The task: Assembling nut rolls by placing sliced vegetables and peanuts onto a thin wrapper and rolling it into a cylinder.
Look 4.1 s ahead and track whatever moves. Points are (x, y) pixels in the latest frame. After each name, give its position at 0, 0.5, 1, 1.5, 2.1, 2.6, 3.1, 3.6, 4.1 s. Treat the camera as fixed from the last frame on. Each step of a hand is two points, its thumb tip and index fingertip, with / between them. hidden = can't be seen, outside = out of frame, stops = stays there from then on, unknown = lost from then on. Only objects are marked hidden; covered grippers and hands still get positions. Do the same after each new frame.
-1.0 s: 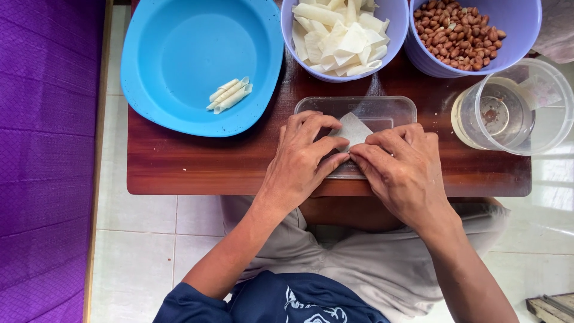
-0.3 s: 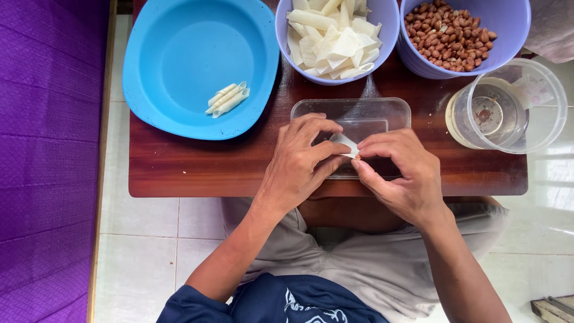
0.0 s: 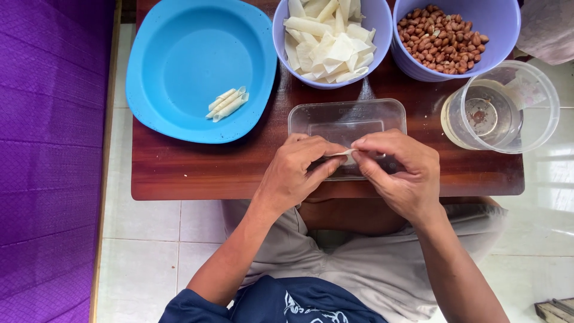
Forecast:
thin white wrapper: (343, 153) (336, 156) (342, 159) (351, 148) (356, 152) (351, 149) (346, 154) (348, 150) (350, 151)
left hand: (341, 161)/(346, 155) (333, 148)/(345, 140) (343, 151)/(352, 143) (352, 149)/(355, 130) (346, 146)/(358, 141) (349, 146)/(352, 143) (353, 151)/(355, 143) (345, 143)/(354, 131) (339, 149)/(352, 137)
right hand: (352, 154)/(356, 147) (378, 138)/(375, 135) (342, 161)/(343, 133) (362, 140)/(362, 133) (353, 149)/(358, 133) (358, 148)/(354, 147) (358, 147)/(359, 142) (355, 144)/(357, 136) (367, 141)/(363, 142)

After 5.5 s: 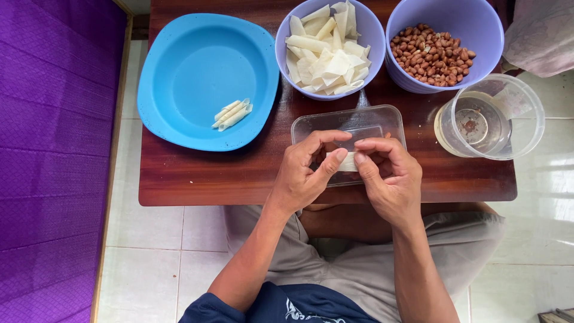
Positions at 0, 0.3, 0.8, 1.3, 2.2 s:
thin white wrapper: (347, 161) (348, 160) (357, 158) (352, 182) (357, 182)
left hand: (344, 151)/(348, 135) (339, 147)/(346, 135) (331, 153)/(359, 132) (345, 178)/(357, 172) (349, 187)/(353, 176)
right hand: (357, 153)/(359, 147) (358, 153)/(358, 147) (376, 148)/(369, 146) (361, 182)/(352, 171) (362, 187)/(366, 171)

